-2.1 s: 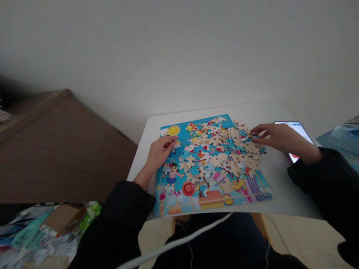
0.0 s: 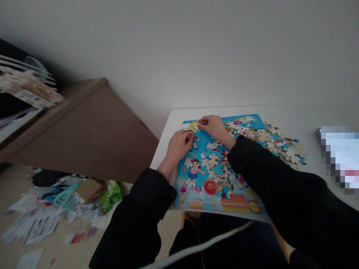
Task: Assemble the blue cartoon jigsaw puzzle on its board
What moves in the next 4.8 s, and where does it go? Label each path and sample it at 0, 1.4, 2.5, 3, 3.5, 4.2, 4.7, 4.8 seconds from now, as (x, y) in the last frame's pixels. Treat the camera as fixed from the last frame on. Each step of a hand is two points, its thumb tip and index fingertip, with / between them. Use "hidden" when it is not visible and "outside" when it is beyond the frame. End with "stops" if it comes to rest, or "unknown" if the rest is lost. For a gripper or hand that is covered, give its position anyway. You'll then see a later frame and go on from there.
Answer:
puzzle piece with boy's face: (196, 125) (190, 130) (190, 132) stops
left hand: (193, 137)/(194, 136) (191, 134)/(189, 129) (186, 136)/(187, 130) (192, 139)/(190, 137) stops
right hand: (198, 125)/(197, 123) (193, 130)/(189, 130) (193, 129)/(188, 129) (193, 129)/(188, 129) stops

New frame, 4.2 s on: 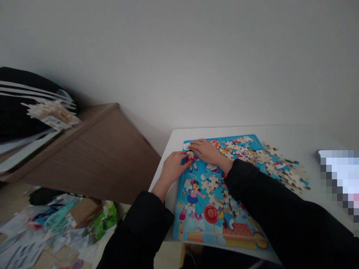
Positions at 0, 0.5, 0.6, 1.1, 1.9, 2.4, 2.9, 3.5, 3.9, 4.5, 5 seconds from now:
left hand: (192, 161)/(190, 158) (192, 160)/(190, 156) (192, 161)/(189, 156) (192, 160)/(190, 155) (192, 159)/(190, 154) (192, 159)/(190, 154) (193, 159)/(190, 154) (193, 159)/(190, 153) (205, 172)/(204, 158) (212, 179)/(213, 167) (213, 177)/(215, 168)
right hand: (192, 149)/(188, 148) (192, 151)/(187, 147) (192, 151)/(187, 148) (195, 138)/(188, 135) (238, 146)/(234, 146) (241, 154)/(236, 145) (250, 149)/(246, 146) (247, 151)/(243, 148) (258, 195)/(260, 189) (256, 177)/(261, 176) (221, 193)/(214, 184)

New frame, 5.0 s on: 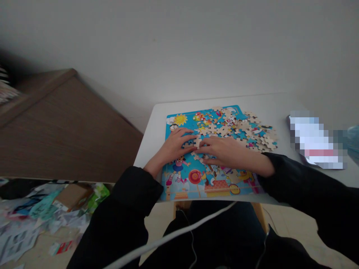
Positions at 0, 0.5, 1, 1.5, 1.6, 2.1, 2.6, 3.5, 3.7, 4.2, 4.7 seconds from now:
blue and white puzzle piece: hidden (212, 148) (210, 144) (213, 141) (212, 140) hidden hidden hidden hidden hidden hidden
blue wooden puzzle piece: (197, 143) (192, 151) hidden hidden hidden (186, 151) (188, 149) (196, 146) (196, 146) (206, 144) (204, 145)
left hand: (196, 148)/(198, 139) (192, 158)/(193, 147) (197, 160)/(195, 149) (197, 162)/(198, 150) (197, 162)/(198, 149) (188, 157)/(192, 148) (186, 151)/(190, 149) (195, 149)/(194, 149) (193, 148)/(191, 147) (184, 155)/(187, 149) (183, 154)/(189, 149)
right hand: (203, 160)/(197, 153) (217, 146)/(214, 142) (211, 145)/(213, 147) (213, 134)/(210, 137) (213, 134)/(210, 136) (200, 163)/(191, 157) (200, 161)/(196, 159) (200, 150)/(198, 151) (203, 148)/(200, 149) (205, 146)/(213, 150) (203, 146)/(205, 146)

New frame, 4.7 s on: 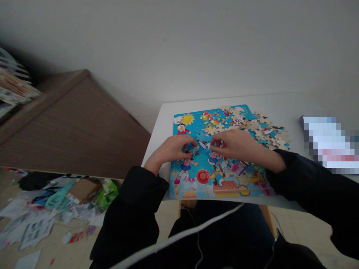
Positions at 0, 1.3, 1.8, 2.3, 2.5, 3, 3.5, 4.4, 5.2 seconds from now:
blue wooden puzzle piece: (211, 144) (186, 120) (186, 121) (185, 122) (185, 122) (184, 137) (190, 139) hidden hidden
pink and blue puzzle piece: (214, 158) (214, 158) (214, 158) (214, 158) (214, 158) (214, 158) (214, 158) (214, 158) (203, 163)
left hand: (191, 153)/(196, 148) (182, 140)/(185, 135) (182, 141)/(184, 137) (182, 141)/(184, 138) (182, 141)/(184, 137) (181, 139)/(183, 137) (180, 138)/(181, 135) (192, 149)/(193, 138) (193, 156)/(195, 152)
right hand: (211, 146)/(213, 146) (183, 116)/(183, 116) (182, 120)/(183, 118) (182, 121)/(183, 119) (182, 121)/(182, 119) (186, 135)/(185, 135) (193, 139)/(189, 138) (210, 154)/(212, 152) (203, 162)/(203, 159)

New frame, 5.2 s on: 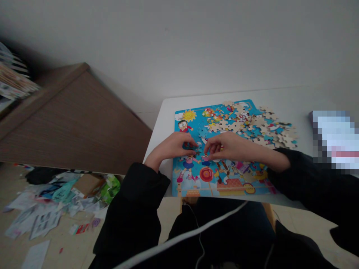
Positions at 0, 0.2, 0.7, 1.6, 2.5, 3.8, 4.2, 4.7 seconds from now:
pink and blue puzzle piece: (206, 160) (200, 159) (198, 160) stops
puzzle piece with dark hair pattern: (192, 152) (192, 152) (190, 154) (191, 155) (191, 161) stops
left hand: (195, 153)/(197, 149) (195, 151)/(198, 150) (194, 149)/(194, 151) (189, 161)/(192, 160) (181, 169)/(192, 170) (189, 203)/(194, 192) (188, 201)/(191, 189) (185, 200)/(186, 195)
right hand: (206, 159)/(205, 156) (201, 160)/(201, 155) (201, 166)/(202, 158) (210, 149)/(208, 147) (211, 154)/(207, 151) (207, 155)/(207, 154) stops

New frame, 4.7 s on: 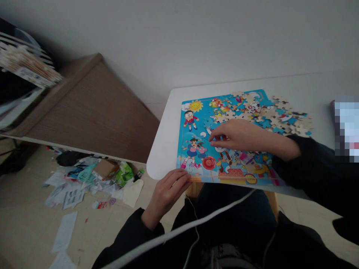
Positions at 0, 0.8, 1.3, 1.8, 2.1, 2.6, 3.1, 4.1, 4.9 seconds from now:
left hand: (189, 183)/(190, 178) (182, 154)/(185, 146) (194, 155)/(196, 150) (195, 156)/(196, 151) (194, 156)/(198, 153) (197, 160)/(198, 155) (198, 158)/(200, 154) (200, 162)/(197, 160) (204, 175)/(205, 168)
right hand: (211, 143)/(212, 143) (208, 144)/(201, 141) (208, 146)/(200, 144) (208, 162)/(207, 151) (209, 159)/(206, 149) (206, 159)/(203, 152) (207, 160)/(201, 154) (205, 152)/(207, 149) (204, 148)/(207, 147)

